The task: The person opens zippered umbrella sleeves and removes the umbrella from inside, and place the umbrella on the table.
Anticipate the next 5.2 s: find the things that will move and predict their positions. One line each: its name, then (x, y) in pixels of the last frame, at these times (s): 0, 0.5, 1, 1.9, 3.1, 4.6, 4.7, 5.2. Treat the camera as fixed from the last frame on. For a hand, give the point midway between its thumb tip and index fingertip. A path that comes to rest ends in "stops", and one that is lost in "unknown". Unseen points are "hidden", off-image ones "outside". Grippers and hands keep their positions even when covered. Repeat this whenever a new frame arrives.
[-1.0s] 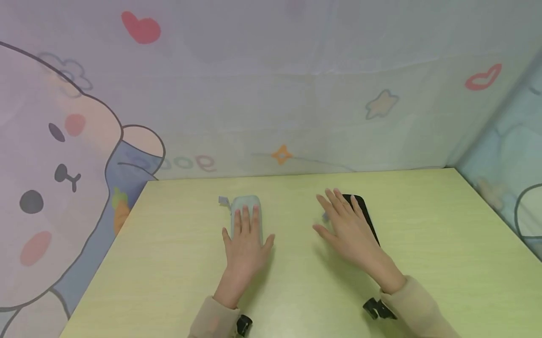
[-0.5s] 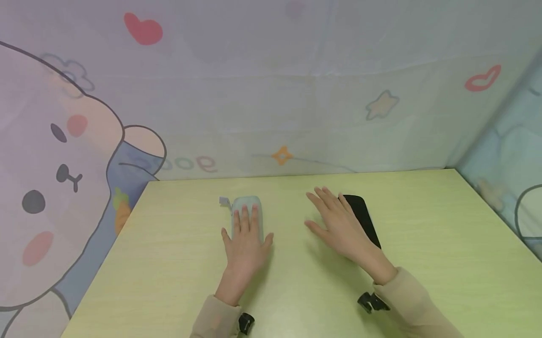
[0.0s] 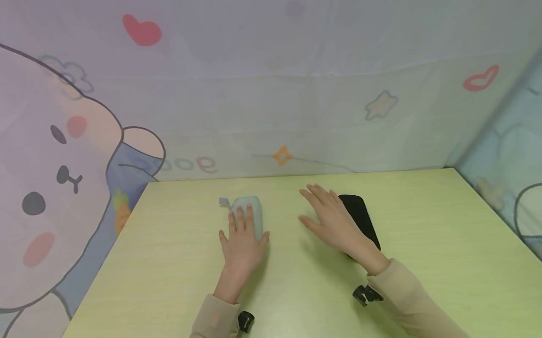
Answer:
right hand: (297, 202) (293, 197) (288, 194) (276, 191) (261, 199) (253, 205) stops

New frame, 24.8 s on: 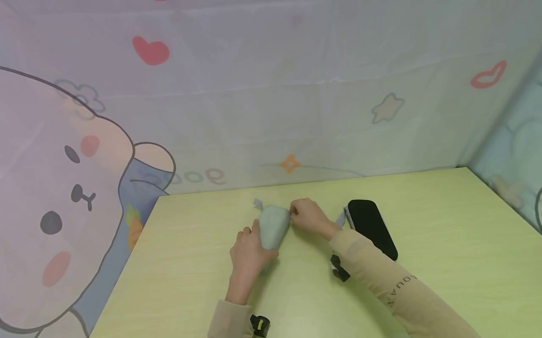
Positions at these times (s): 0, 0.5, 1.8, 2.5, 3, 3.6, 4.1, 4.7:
left hand: (265, 231) (265, 232) (266, 243) (264, 245) (265, 244) stops

